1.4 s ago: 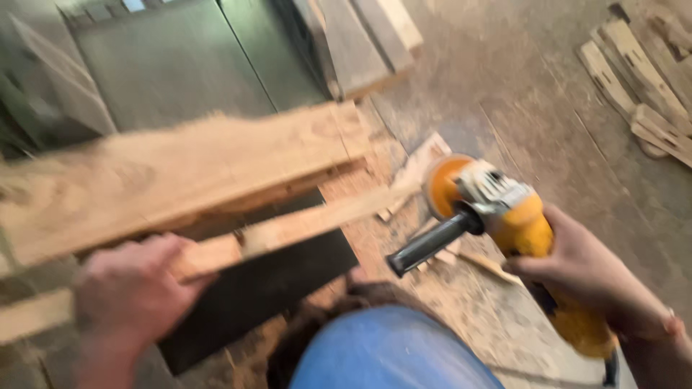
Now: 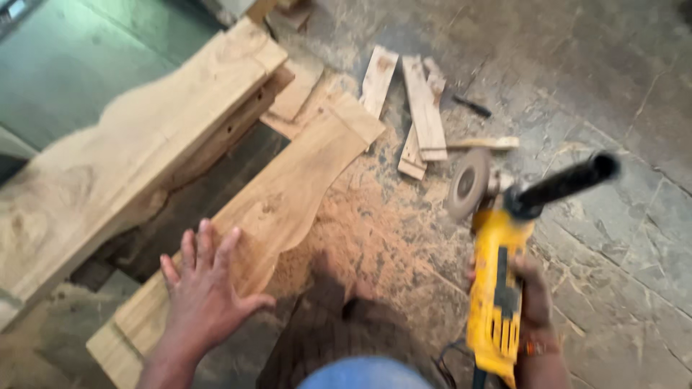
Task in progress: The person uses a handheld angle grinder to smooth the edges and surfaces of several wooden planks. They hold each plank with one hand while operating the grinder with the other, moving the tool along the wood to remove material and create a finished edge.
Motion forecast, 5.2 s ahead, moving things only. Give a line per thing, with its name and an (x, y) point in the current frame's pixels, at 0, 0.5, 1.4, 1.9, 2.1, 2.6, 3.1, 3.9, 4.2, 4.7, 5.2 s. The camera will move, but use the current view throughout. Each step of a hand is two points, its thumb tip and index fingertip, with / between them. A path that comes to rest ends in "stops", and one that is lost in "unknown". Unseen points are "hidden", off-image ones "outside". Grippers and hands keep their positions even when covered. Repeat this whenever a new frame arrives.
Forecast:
yellow angle grinder: (500, 254) (497, 309) (497, 326) (495, 317) (494, 307) (493, 294) (498, 288) (510, 349) (514, 353) (503, 348) (469, 320)
curved-edge wooden plank with dark knot: (251, 229) (285, 215) (283, 188) (273, 181) (253, 187) (250, 192) (200, 216) (254, 171) (305, 182) (314, 202) (316, 210)
left hand: (270, 302)/(234, 225) (255, 320)/(253, 264) (200, 271)/(197, 248) (175, 264)/(142, 240) (141, 272)/(100, 224) (146, 285)/(111, 238) (167, 237)/(115, 229) (331, 202)/(282, 155) (378, 189)/(358, 159) (337, 243)/(302, 171) (342, 186)/(310, 136)
right hand: (514, 260)/(479, 244) (508, 320)/(471, 306) (506, 344)/(469, 327) (500, 337)/(466, 321) (484, 315)/(456, 301) (501, 310)/(462, 296) (506, 307)/(473, 293) (515, 377)/(484, 348) (519, 377)/(483, 352) (512, 370)/(467, 352) (484, 336)/(445, 314)

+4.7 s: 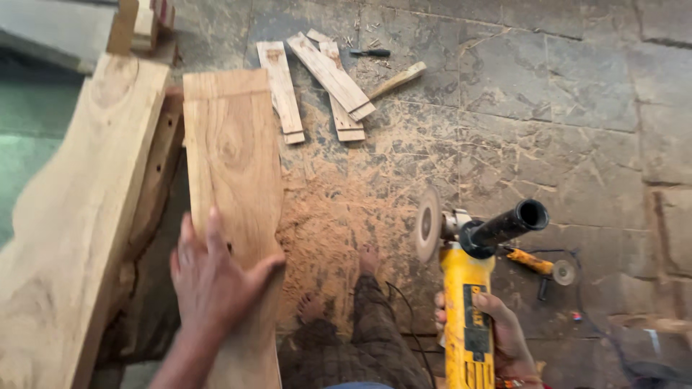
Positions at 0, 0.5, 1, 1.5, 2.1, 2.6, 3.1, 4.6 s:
yellow angle grinder: (467, 279) (428, 271) (418, 263) (397, 279) (380, 266) (376, 267) (378, 275) (374, 277)
curved-edge wooden plank with dark knot: (236, 232) (242, 239) (247, 235) (249, 223) (245, 230) (246, 234) stops
left hand: (278, 260)/(208, 208) (255, 205)/(197, 169) (292, 262)/(228, 202) (248, 233)/(198, 200) (241, 239)/(193, 207) (241, 244)/(194, 210) stops
right hand: (480, 297)/(441, 295) (444, 282)/(408, 273) (429, 279)/(399, 272) (413, 291)/(382, 288) (398, 279)/(374, 275) (391, 275)/(371, 273) (393, 285)/(370, 281) (386, 289)/(364, 282)

